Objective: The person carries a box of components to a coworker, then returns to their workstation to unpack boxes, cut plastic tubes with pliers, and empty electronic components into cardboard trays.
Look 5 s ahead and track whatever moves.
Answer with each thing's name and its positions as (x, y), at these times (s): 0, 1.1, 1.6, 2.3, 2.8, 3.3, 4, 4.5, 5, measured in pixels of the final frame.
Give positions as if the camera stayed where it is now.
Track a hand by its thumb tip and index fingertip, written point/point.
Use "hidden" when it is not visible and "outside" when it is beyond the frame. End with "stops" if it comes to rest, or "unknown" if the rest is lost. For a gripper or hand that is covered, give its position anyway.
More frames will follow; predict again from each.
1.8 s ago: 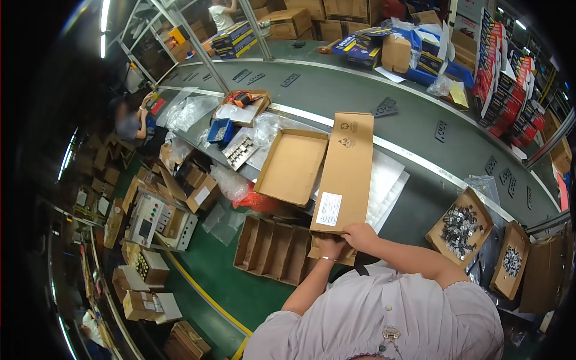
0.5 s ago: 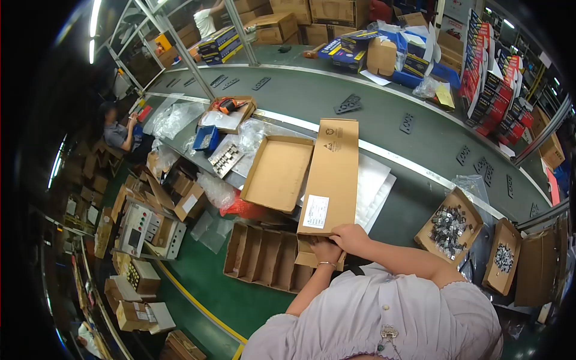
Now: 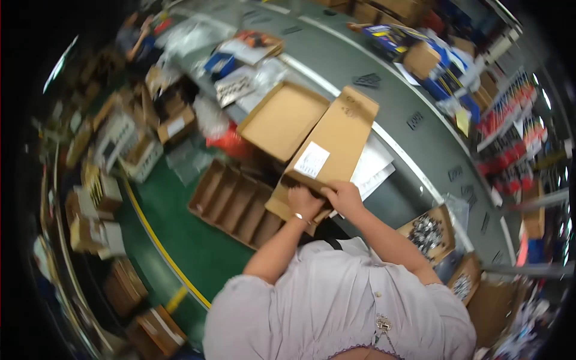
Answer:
long cardboard box with white label: (334, 142) (335, 150) (344, 142) (340, 134) (341, 136) (342, 137) (344, 128) (353, 144) (351, 153)
bundle of plastic component tubes: hidden hidden hidden hidden (301, 203) (309, 207) (288, 208) (295, 246) (288, 254)
left hand: (326, 194)/(313, 184) (319, 204)/(294, 186) (318, 197)/(305, 187) (324, 196)/(309, 184) (301, 221)/(291, 212) (316, 218)/(294, 194) (271, 255)/(268, 228) (283, 297)/(278, 270) (275, 293)/(270, 269)
right hand: (327, 188)/(332, 189) (322, 200)/(326, 199) (326, 200)/(327, 197) (324, 196)/(325, 194) (326, 193)/(327, 192) (327, 197)/(328, 194) (326, 186)/(326, 183) (334, 212)/(338, 205) (311, 238)/(285, 237)

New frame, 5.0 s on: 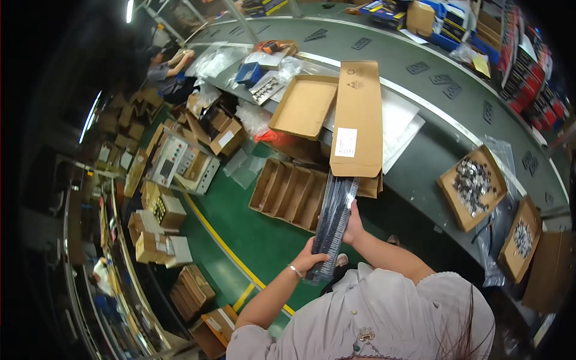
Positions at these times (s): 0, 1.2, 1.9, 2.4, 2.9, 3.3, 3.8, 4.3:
long cardboard box with white label: (358, 120) (370, 105) (374, 81) (353, 94) (362, 88) stops
bundle of plastic component tubes: (335, 219) (409, 231) (458, 259) (448, 262) (451, 260) (455, 266) (458, 269) (460, 260)
slim set of plastic component tubes: hidden hidden hidden hidden hidden hidden (374, 129) (378, 156)
left hand: (329, 255)/(323, 238) (369, 143)/(353, 128) (364, 76)/(357, 70) (331, 114)/(332, 114) (363, 122)/(366, 122) (374, 118)/(372, 118) (374, 126)/(373, 123) (377, 177)/(385, 176)
right hand: (350, 199)/(328, 204) (413, 251)/(404, 248) (447, 303)/(448, 287) (438, 294)/(440, 283) (439, 293)/(440, 281) (443, 293)/(444, 282) (445, 296)/(447, 284) (447, 288)/(449, 276)

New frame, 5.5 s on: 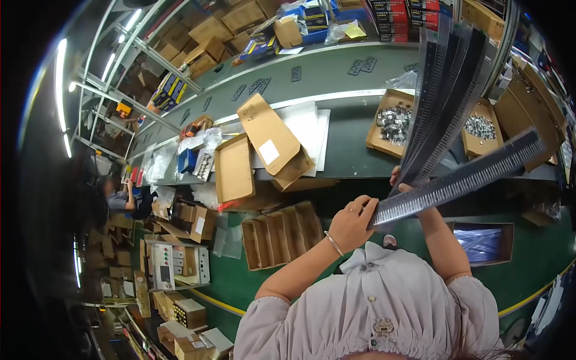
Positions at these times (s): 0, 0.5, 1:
bundle of plastic component tubes: (439, 108) (432, 107) (476, 167)
slim set of plastic component tubes: (461, 180) (461, 233) (433, 245)
left hand: (372, 223)/(374, 199) (381, 234)/(387, 223) (279, 164)/(275, 154)
right hand: (397, 187)/(397, 170) (421, 193)/(412, 173) (407, 222)/(410, 201)

